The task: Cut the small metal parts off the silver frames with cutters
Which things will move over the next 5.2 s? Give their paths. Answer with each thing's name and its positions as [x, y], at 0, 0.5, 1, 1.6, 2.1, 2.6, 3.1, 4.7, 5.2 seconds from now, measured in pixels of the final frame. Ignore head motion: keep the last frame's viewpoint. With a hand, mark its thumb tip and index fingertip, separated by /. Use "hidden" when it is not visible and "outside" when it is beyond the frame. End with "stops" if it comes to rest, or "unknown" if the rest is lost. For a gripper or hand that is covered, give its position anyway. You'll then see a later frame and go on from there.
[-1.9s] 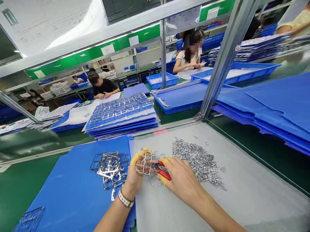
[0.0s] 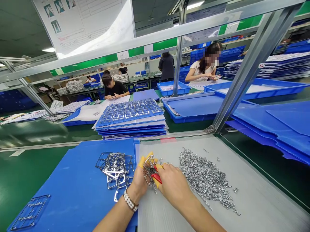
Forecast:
red-handled cutters: [155, 175] [162, 170] [163, 171] [162, 170] [166, 177] [164, 177] [159, 183] hidden hidden
silver frame with small parts: [31, 212] [31, 212] [31, 212] [31, 212] [31, 212] [31, 212] [31, 212] hidden [39, 204]
left hand: [145, 156]/[153, 153] [147, 156]/[156, 156] [146, 156]/[156, 155] [146, 157]/[156, 156] [144, 155]/[155, 156] [143, 155]/[154, 156] [141, 154]/[152, 154] [55, 200]/[49, 187] [49, 200]/[51, 188]
right hand: [160, 177]/[157, 170] [165, 170]/[164, 167] [165, 171]/[164, 166] [167, 171]/[165, 167] [167, 177]/[168, 172] [169, 178]/[169, 175] [161, 183]/[161, 178] unknown

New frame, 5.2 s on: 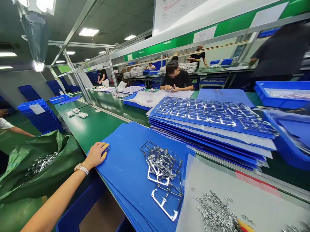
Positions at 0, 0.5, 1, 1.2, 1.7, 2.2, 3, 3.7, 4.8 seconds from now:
red-handled cutters: hidden outside [229, 226] [229, 228] outside [242, 229] outside outside outside
silver frame with small parts: [103, 150] [189, 171] [231, 214] [229, 213] [232, 219] [233, 221] [233, 221] [232, 218] [230, 211]
left hand: [108, 151]/[110, 144] [174, 151]/[187, 146] [213, 179]/[235, 191] [213, 179]/[233, 191] [228, 200]/[236, 196] [229, 200]/[238, 197] [226, 195]/[239, 198] [221, 190]/[235, 193] [217, 185]/[229, 187]

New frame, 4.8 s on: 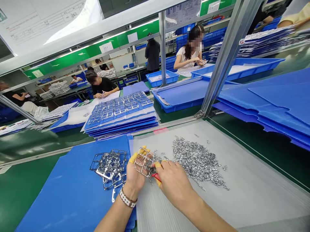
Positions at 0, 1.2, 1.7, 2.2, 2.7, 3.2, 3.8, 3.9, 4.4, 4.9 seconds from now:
red-handled cutters: [155, 175] [149, 187] [152, 167] [155, 167] [158, 162] [160, 162] [159, 166] [159, 167] [156, 174] [156, 174]
left hand: [139, 151]/[145, 147] [138, 149]/[148, 145] [134, 150]/[146, 145] [139, 151]/[149, 148] [138, 151]/[150, 149] [137, 150]/[150, 149] [135, 150]/[147, 149] stops
right hand: [161, 174]/[157, 169] [153, 183]/[145, 174] [151, 168]/[151, 163] [157, 167]/[156, 161] [158, 162]/[158, 157] [162, 163]/[162, 159] [160, 166]/[162, 164] [161, 167]/[161, 164] [158, 173]/[158, 168] [162, 174]/[159, 170]

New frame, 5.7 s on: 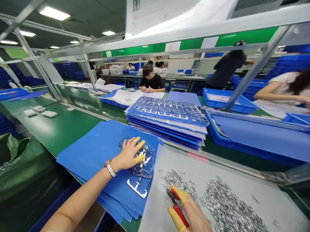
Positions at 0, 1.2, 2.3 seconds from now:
red-handled cutters: [176, 206] [149, 169] [161, 158]
pile of empty silver frames: [140, 160] [131, 155] [123, 151]
left hand: [143, 154]/[145, 141] [129, 148]/[130, 137] [122, 144]/[121, 135]
right hand: [174, 209]/[171, 191] [147, 168]/[149, 160] [161, 159]/[162, 157]

